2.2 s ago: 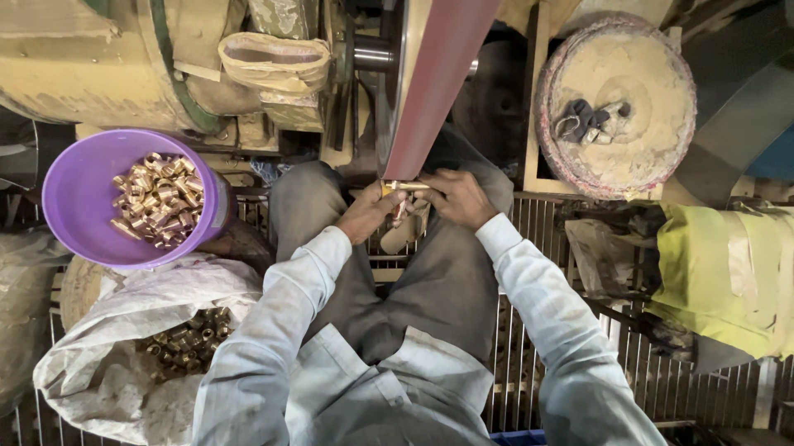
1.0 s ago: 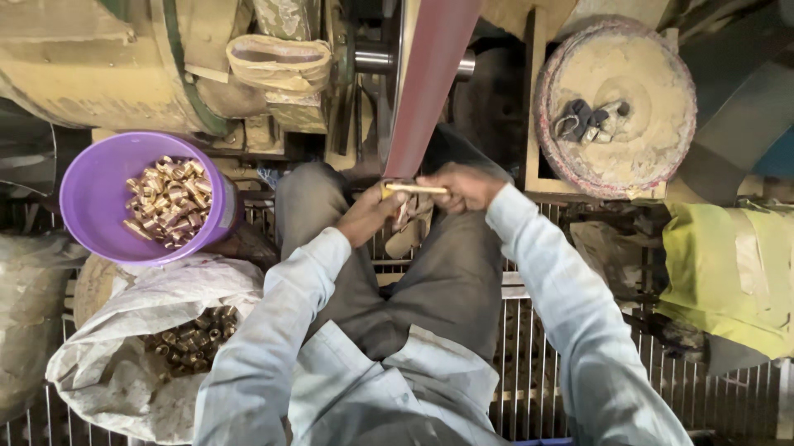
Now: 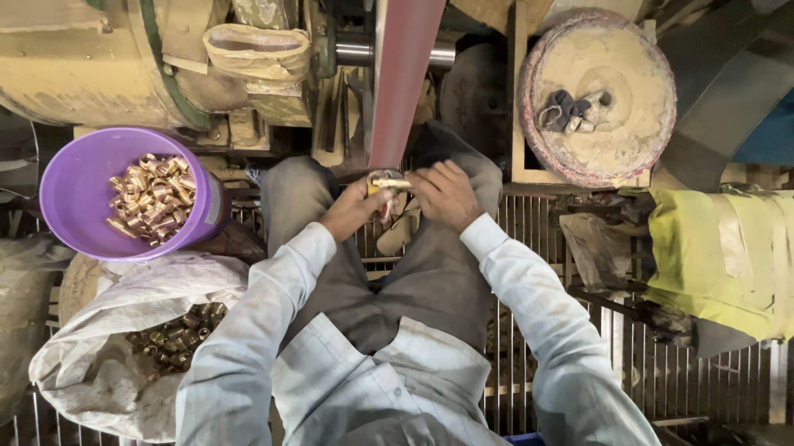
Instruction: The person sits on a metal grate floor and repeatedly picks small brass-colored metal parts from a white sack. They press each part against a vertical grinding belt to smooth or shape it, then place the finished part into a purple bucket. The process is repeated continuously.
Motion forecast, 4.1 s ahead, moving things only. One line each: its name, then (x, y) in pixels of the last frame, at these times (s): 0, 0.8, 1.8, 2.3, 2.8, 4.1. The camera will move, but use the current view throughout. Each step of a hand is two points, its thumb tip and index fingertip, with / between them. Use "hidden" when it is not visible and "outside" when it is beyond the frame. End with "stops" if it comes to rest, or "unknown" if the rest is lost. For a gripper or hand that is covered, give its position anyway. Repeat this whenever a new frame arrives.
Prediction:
long brass holder rod: (396, 183) (399, 171) (399, 179) (392, 172) (396, 175) (336, 276)
small red and yellow rag: (386, 203) (388, 194) (388, 200) (387, 196) (386, 197) (206, 227)
left hand: (390, 193)/(397, 187) (389, 179)/(396, 182) (387, 187)/(393, 186) (385, 180)/(396, 179) (387, 181)/(398, 182) (217, 218)/(219, 215)
right hand: (417, 188)/(408, 174) (406, 178)/(401, 165) (408, 174)/(410, 185) (405, 178)/(404, 164) (404, 163)/(415, 183) (341, 288)/(348, 284)

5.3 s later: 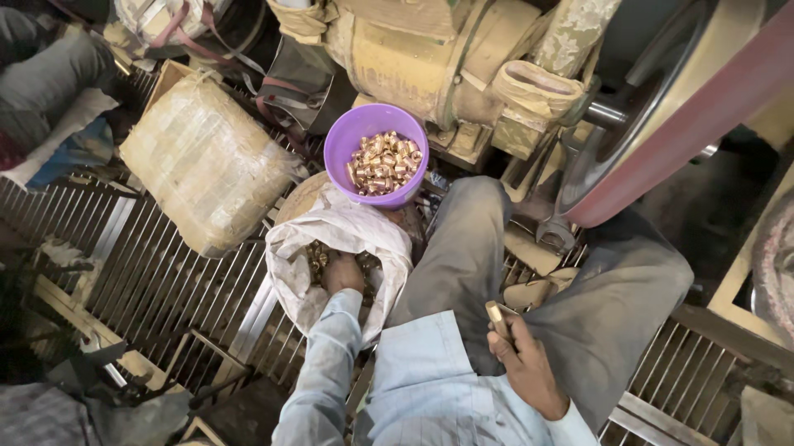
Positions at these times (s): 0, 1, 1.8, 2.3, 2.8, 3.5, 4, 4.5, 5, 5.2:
long brass holder rod: (498, 321) (492, 313) (513, 325) (516, 317) (513, 315) (526, 313) (559, 328) (590, 282) (598, 245) (600, 240)
small brass fitting: hidden (454, 295) (474, 299) (488, 277) (499, 286) (513, 299) (540, 312) (568, 268) (578, 235) (580, 230)
small red and yellow rag: hidden (457, 315) (472, 312) (483, 291) (505, 300) (503, 311) (532, 315) (557, 287) (574, 257) (576, 253)
left hand: (352, 263)/(339, 249) (466, 306)/(465, 292) (488, 313)/(497, 302) (485, 278)/(487, 263) (503, 283)/(501, 307) (499, 278)/(512, 294) (531, 323)/(541, 304) (565, 280)/(576, 266) (583, 244)/(589, 253) (586, 239)/(593, 253)
right hand: (492, 335)/(494, 326) (496, 332)/(506, 314) (508, 335)/(510, 314) (518, 334)/(527, 313) (508, 324)/(512, 309) (534, 323)/(522, 332) (574, 348)/(553, 347) (594, 293)/(606, 281) (610, 254)/(618, 240) (611, 248)/(619, 236)

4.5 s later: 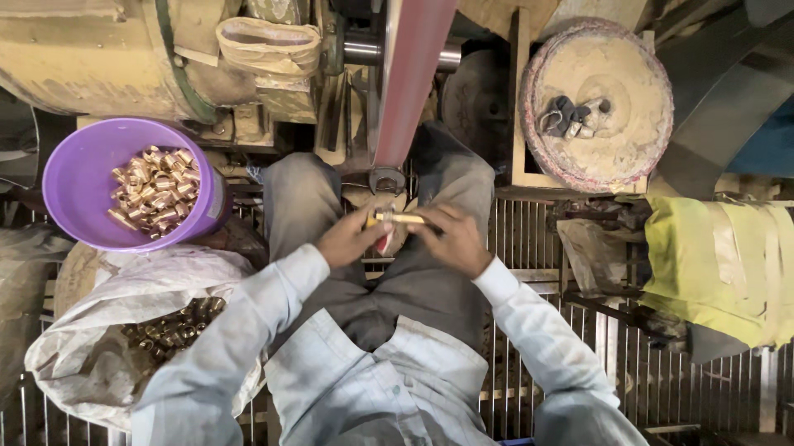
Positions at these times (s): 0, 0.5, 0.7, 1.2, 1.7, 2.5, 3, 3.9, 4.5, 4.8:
long brass holder rod: (406, 218) (399, 179) (398, 174) (400, 173) (402, 173) (398, 173) (401, 174) (407, 194) (393, 171) (393, 170)
small brass fitting: (383, 216) (379, 178) (378, 173) (378, 172) (381, 173) (378, 172) (379, 172) (383, 192) (376, 171) (374, 170)
small red and yellow rag: (385, 235) (387, 199) (387, 195) (387, 196) (389, 195) (388, 195) (388, 194) (389, 213) (385, 194) (385, 192)
left hand: (387, 226)/(391, 207) (388, 184)/(397, 189) (388, 179)/(400, 188) (389, 177)/(396, 187) (389, 177)/(394, 187) (390, 179)/(400, 185) (390, 180)/(399, 185) (393, 204)/(396, 192) (388, 179)/(395, 182) (389, 177)/(396, 184)
right hand: (411, 228)/(415, 212) (410, 184)/(410, 169) (408, 178)/(410, 165) (406, 179)/(409, 163) (407, 178)/(408, 169) (406, 178)/(409, 164) (407, 174)/(409, 173) (414, 199)/(411, 184) (407, 177)/(404, 160) (405, 176)/(404, 159)

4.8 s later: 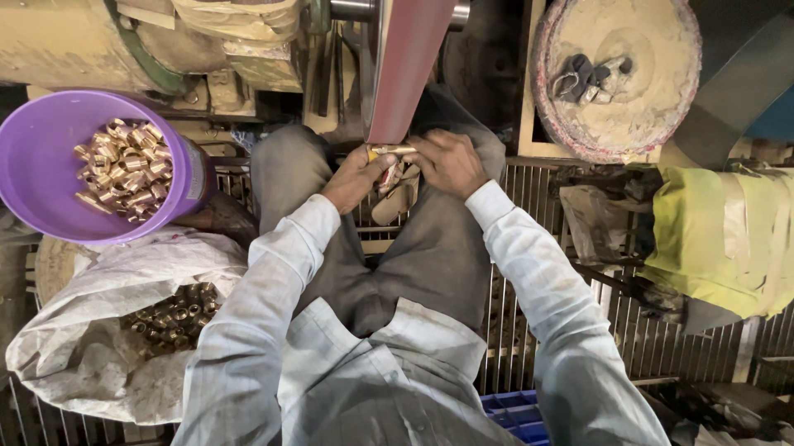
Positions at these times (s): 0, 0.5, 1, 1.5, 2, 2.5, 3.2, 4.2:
long brass holder rod: (398, 150) (400, 148) (398, 151) (412, 151) (394, 249) (371, 272) (339, 285) (304, 301)
small brass fitting: (378, 150) (379, 148) (379, 149) (382, 149) (371, 242) (346, 265) (288, 257) hidden
small red and yellow rag: (390, 173) (390, 172) (391, 173) (390, 174) (373, 253) (349, 276) (298, 273) (303, 263)
left hand: (394, 157)/(401, 164) (396, 155)/(402, 164) (395, 155)/(404, 157) (395, 153)/(403, 160) (378, 259)/(388, 234) (360, 288)/(372, 255) (278, 272)/(308, 244) (278, 237)/(310, 228)
right hand: (412, 157)/(410, 138) (409, 154)/(406, 142) (407, 151)/(407, 148) (410, 141)/(415, 160) (407, 264)/(406, 250) (385, 286)/(382, 268) (357, 298)/(350, 276) (334, 293)/(294, 311)

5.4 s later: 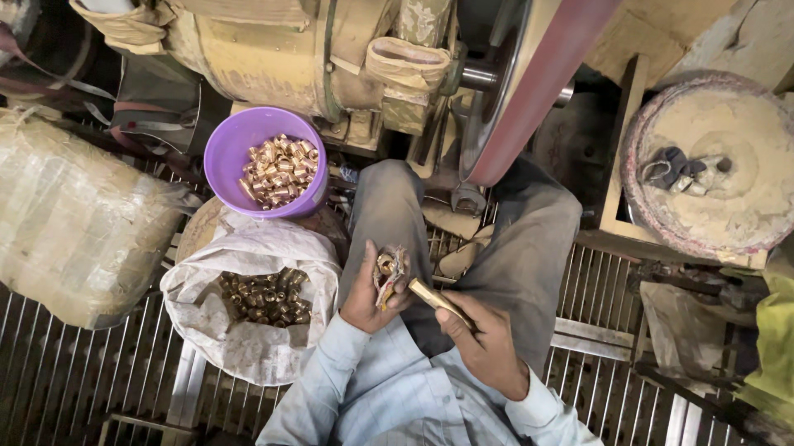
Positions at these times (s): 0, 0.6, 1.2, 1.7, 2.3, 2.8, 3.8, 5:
long brass holder rod: (437, 301) (438, 306) (447, 315) (445, 305) (447, 315) (446, 312) (461, 280) (451, 287)
small brass fitting: (387, 264) (389, 273) (405, 282) (420, 289) (430, 301) (430, 296) (447, 268) (439, 270)
small red and yellow rag: (388, 280) (392, 286) (408, 295) (420, 303) (431, 303) (429, 307) (449, 264) (443, 266)
left hand: (368, 242)/(403, 264) (373, 248)/(407, 275) (384, 255)/(419, 280) (403, 274)/(429, 280) (421, 278)/(435, 289) (415, 273)/(440, 288) (446, 248)/(446, 257) (436, 244)/(433, 269)
right hand: (441, 313)/(439, 293) (442, 320)/(445, 296) (450, 330)/(456, 305) (449, 326)/(460, 303) (448, 323)/(444, 306) (464, 313)/(444, 329) (455, 282)/(455, 272) (457, 278)/(448, 293)

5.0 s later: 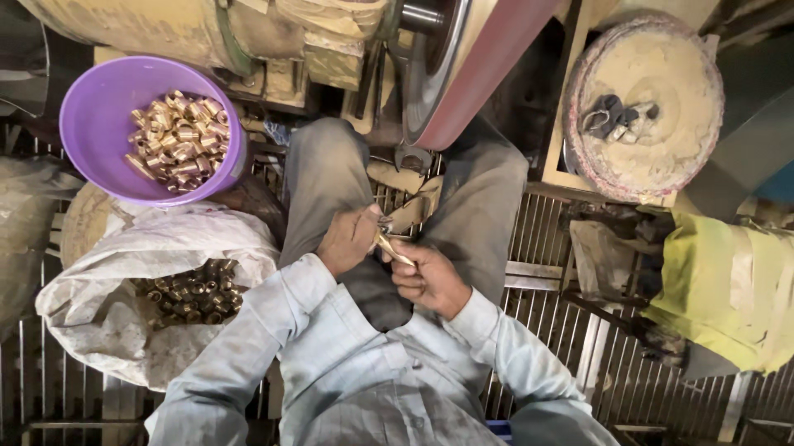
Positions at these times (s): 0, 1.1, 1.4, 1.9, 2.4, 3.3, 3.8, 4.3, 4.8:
long brass holder rod: (395, 251) (383, 233) (403, 234) (437, 249) (430, 230) (431, 153) (429, 151) (428, 153) (444, 154)
small brass fitting: (380, 235) (374, 225) (381, 229) (396, 236) (408, 227) (410, 149) stops
small red and yellow rag: (383, 230) (377, 216) (366, 238) (386, 247) (401, 237) (404, 172) stops
left hand: (373, 208)/(372, 234) (368, 202)/(371, 215) (354, 203)/(367, 228) (378, 235)/(395, 233) (401, 230)/(415, 214) (406, 153)/(418, 158) stops
right hand: (399, 241)/(393, 258) (394, 234)/(396, 251) (401, 243)/(399, 237) (436, 263)/(438, 246) (442, 243)/(446, 221) (441, 161)/(444, 145) (440, 158)/(440, 148) (443, 153)/(444, 161) (447, 146)/(445, 168)

